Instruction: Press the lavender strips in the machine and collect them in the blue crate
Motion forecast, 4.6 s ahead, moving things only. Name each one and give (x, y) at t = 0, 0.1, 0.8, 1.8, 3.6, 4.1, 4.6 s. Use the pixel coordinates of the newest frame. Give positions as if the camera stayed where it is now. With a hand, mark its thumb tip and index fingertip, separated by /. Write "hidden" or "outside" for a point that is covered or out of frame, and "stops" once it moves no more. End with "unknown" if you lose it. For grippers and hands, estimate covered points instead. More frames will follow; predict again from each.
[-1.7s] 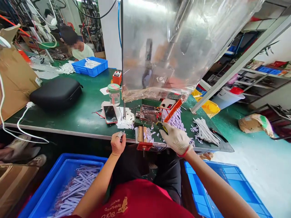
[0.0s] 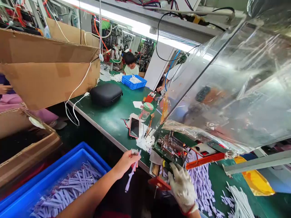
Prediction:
lavender strip: (131, 174) (139, 174) (177, 175) (168, 162) (166, 164) (154, 167) hidden
left hand: (142, 155)/(139, 158) (151, 154)/(148, 157) (146, 154)/(145, 155) (142, 161)/(142, 160) (173, 161)/(164, 162) (160, 161)/(153, 164) unknown
right hand: (173, 171)/(171, 164) (174, 168)/(172, 164) (178, 164)/(175, 172) (170, 155)/(167, 161) unknown

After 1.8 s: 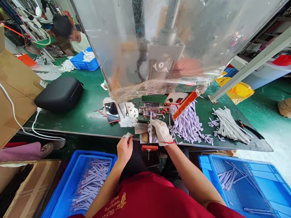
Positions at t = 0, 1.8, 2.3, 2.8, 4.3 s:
lavender strip: (151, 127) (149, 129) (134, 141) hidden (126, 139)
left hand: (131, 137)/(132, 136) (154, 124)/(149, 128) (137, 134)/(134, 138) unknown

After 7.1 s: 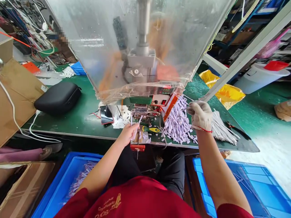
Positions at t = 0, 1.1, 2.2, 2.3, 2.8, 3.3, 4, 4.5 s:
lavender strip: (131, 122) (112, 138) (137, 125) (139, 124) (118, 129) (104, 136) (110, 137) (124, 132)
lavender strip: (138, 126) (119, 139) (139, 125) (140, 124) (119, 130) (105, 137) (111, 138) (125, 132)
lavender strip: hidden (143, 130) (143, 129) (143, 129) (122, 136) (111, 140) (117, 143) (127, 133)
lavender strip: hidden hidden hidden hidden hidden (146, 133) (144, 130) (142, 125)
left hand: (141, 124)/(138, 129) (122, 134)/(121, 141) unknown
right hand: (195, 103)/(195, 104) (141, 122)/(143, 126) (170, 114)/(173, 116) (171, 113)/(172, 115) (174, 112)/(174, 114) (145, 124)/(148, 131) (143, 121)/(144, 126) (143, 131)/(144, 134)

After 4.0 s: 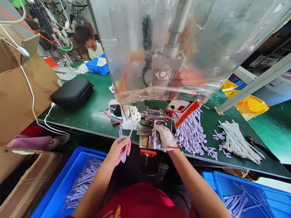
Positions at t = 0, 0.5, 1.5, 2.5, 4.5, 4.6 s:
lavender strip: (121, 138) (135, 135) (147, 125) (122, 136) (143, 147) (138, 146)
lavender strip: (121, 139) (136, 135) (149, 126) (124, 137) (144, 147) (139, 146)
lavender strip: (127, 145) (138, 136) (150, 126) (126, 138) (145, 147) (141, 147)
lavender strip: (155, 134) (156, 130) (155, 133) (131, 143) (146, 147) (142, 147)
left hand: (130, 137)/(129, 146) (146, 142)/(142, 146) (158, 130)/(154, 132) (133, 136)/(132, 143) (145, 155)/(142, 155) (143, 153)/(142, 157)
right hand: (154, 125)/(155, 130) (157, 137)/(157, 140) (190, 118)/(190, 118) (151, 125)/(150, 132) unknown

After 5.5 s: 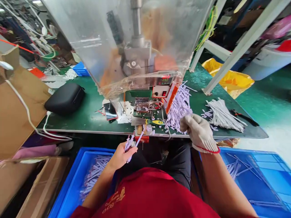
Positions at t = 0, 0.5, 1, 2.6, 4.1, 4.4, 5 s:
lavender strip: hidden hidden hidden hidden (184, 141) (167, 133) (144, 123)
left hand: (136, 147)/(133, 153) (91, 161)/(94, 165) (97, 158)/(96, 159) (137, 149)/(135, 148) (151, 158)/(153, 160) (152, 135)/(152, 138) (128, 129)/(131, 130)
right hand: (183, 115)/(183, 121) (152, 150)/(151, 150) (152, 159)/(153, 164) (177, 102)/(180, 102) (183, 122)/(183, 112) unknown

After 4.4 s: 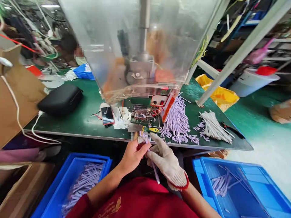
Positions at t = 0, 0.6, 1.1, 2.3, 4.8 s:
lavender strip: (164, 142) (142, 129) (142, 127) (141, 127) (136, 122)
lavender strip: hidden hidden hidden (189, 109) (141, 129)
left hand: (150, 142)/(149, 146) (126, 134)/(129, 136) (127, 136)/(130, 138) (144, 123)/(142, 128) (144, 125)/(142, 128)

